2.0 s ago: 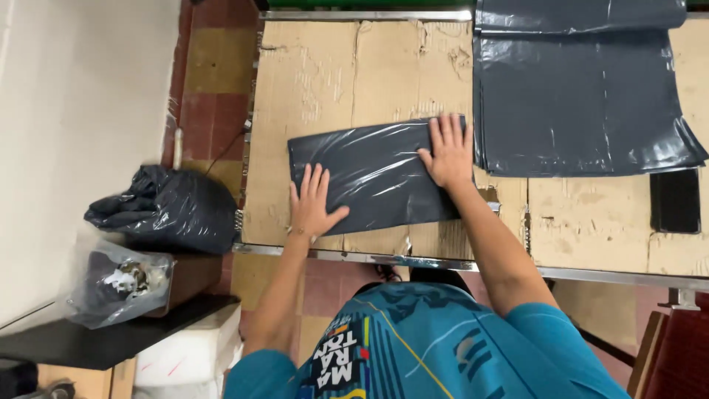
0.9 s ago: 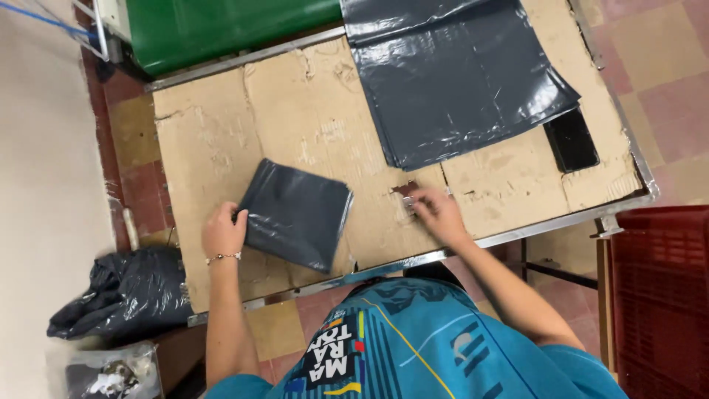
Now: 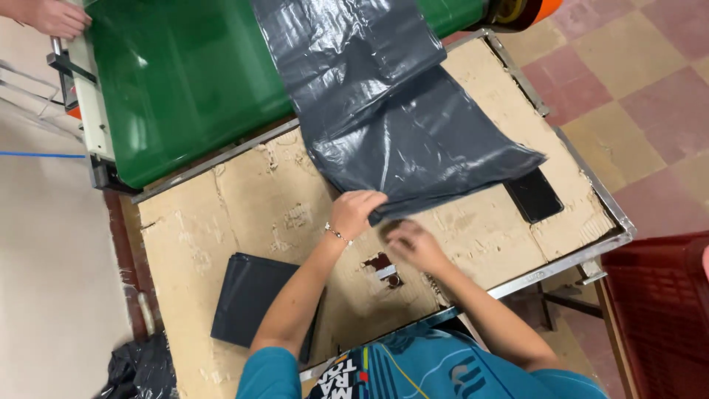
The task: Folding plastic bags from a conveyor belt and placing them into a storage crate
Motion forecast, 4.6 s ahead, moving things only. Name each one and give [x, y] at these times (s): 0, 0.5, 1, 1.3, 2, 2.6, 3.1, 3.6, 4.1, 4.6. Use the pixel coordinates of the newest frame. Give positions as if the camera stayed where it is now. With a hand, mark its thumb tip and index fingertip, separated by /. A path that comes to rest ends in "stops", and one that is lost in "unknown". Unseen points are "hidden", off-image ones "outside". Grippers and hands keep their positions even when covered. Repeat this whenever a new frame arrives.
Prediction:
black plastic bag bundle: [382, 105] [428, 268] [389, 191] [383, 198] [382, 203] [407, 229] [411, 225] [448, 227] [470, 214] [494, 230]
left hand: [377, 205]/[388, 201] outside [274, 144]/[296, 152] [296, 176]/[284, 178] [344, 193]/[355, 189] [326, 216]/[319, 217] [392, 311]/[383, 300] [449, 265]/[443, 268] [422, 208]/[408, 209] [426, 254]/[422, 245]
right hand: [391, 242]/[394, 244] [648, 306]/[627, 286] [434, 106]/[444, 93] [417, 112]/[424, 100] [406, 113]/[409, 102] [488, 219]/[481, 218] [436, 274]/[424, 253] [443, 298]/[442, 292] [503, 239]/[497, 254] [492, 247]/[498, 242]

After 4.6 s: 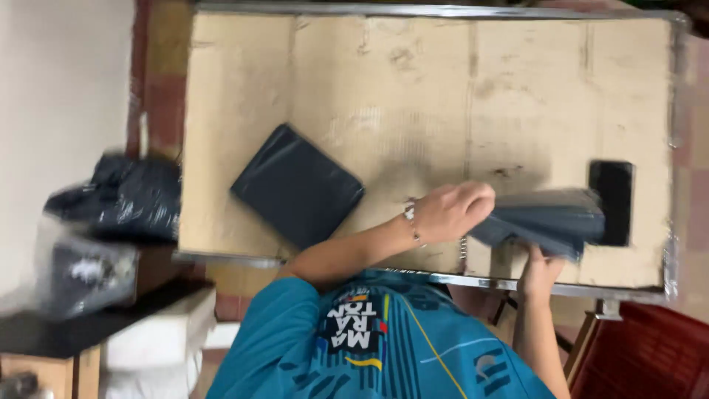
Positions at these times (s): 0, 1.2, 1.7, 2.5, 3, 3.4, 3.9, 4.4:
black plastic bag bundle: [537, 222] [300, 186] [327, 238] outside outside outside outside outside
left hand: [483, 210]/[485, 200] [291, 161]/[257, 134] [324, 207]/[325, 194] outside outside outside outside [444, 328]/[446, 299]
right hand: [523, 235]/[532, 234] [291, 232]/[276, 215] [352, 223]/[380, 180] outside outside outside outside [585, 302]/[608, 266]

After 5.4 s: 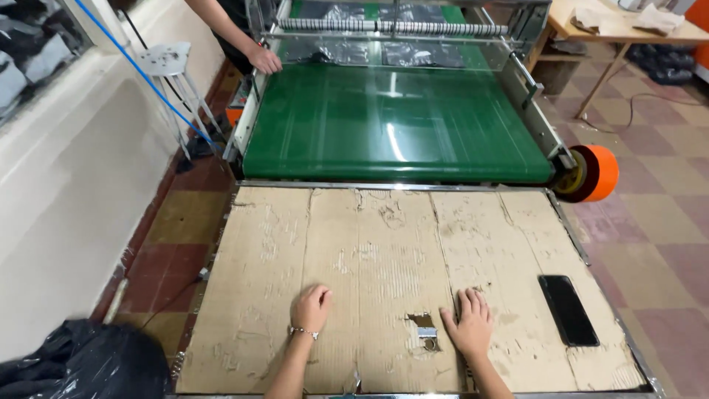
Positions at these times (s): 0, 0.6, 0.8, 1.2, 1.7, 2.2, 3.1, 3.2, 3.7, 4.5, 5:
black plastic bag bundle: hidden hidden hidden hidden [326, 94] [321, 143] [299, 282] [302, 269] [306, 254] [310, 251] [310, 241]
black plastic bag bundle: hidden hidden hidden hidden [429, 91] [442, 135] [466, 199] stops
left hand: [328, 294]/[326, 296] [329, 292]/[327, 297] [330, 289]/[328, 292] [341, 229]/[341, 231] [327, 192]/[332, 196] [297, 204]/[299, 222] [260, 257]/[259, 269] [258, 227]/[256, 224] [248, 335]/[240, 343] [338, 268]/[327, 248] [254, 238]/[293, 245]
right hand: [443, 311]/[460, 292] [440, 311]/[459, 290] [452, 291]/[460, 289] [459, 237]/[455, 236] [451, 199]/[442, 199] [456, 216]/[454, 221] [401, 323]/[401, 308] [394, 275]/[394, 265] [380, 271]/[382, 268] [368, 208]/[381, 216] [361, 213]/[367, 205]

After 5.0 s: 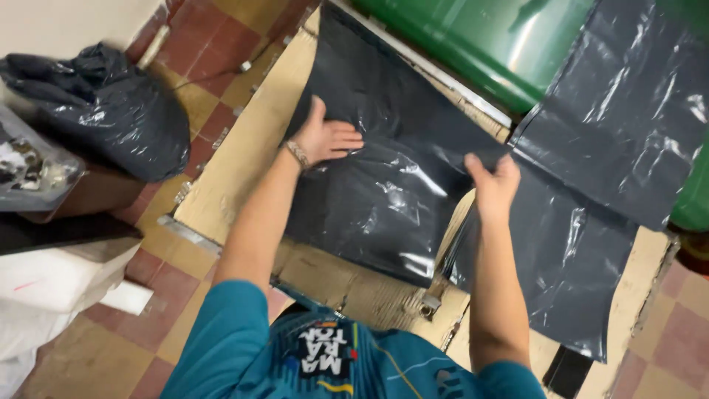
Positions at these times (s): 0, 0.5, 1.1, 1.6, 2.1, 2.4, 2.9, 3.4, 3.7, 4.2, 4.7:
black plastic bag bundle: [382, 161] [360, 208] [355, 226] [341, 268] [367, 253] [364, 247] [337, 210] stops
black plastic bag bundle: [587, 183] [587, 183] [587, 183] [587, 183] [587, 183] [587, 183] [556, 224] [550, 228] [490, 323] [489, 263] [455, 242]
left hand: [315, 98]/[356, 128] [306, 141]/[294, 121] [308, 245]/[307, 198] [320, 265]/[318, 265] [325, 212]/[313, 202] [321, 206]/[307, 204] [448, 260]/[488, 247] [508, 310]/[511, 323] outside [536, 222]/[527, 208] [481, 163]/[471, 148]
right hand: [463, 154]/[478, 150] [426, 269]/[421, 260] [396, 219]/[417, 195] [319, 316]/[320, 294] [388, 283]/[379, 280] [424, 306]/[440, 294] [475, 282]/[485, 286] [444, 319]/[453, 313] [506, 358]/[512, 355] [653, 328]/[656, 331] [585, 232]/[614, 247]

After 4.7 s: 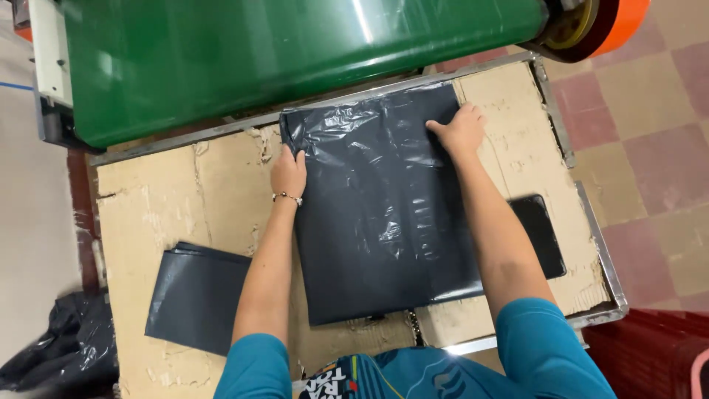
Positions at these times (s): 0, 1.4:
black plastic bag bundle: [385, 205] [388, 258]
left hand: [303, 152]/[289, 147] [306, 214]/[303, 210]
right hand: [429, 124]/[462, 113] [461, 260]/[467, 254]

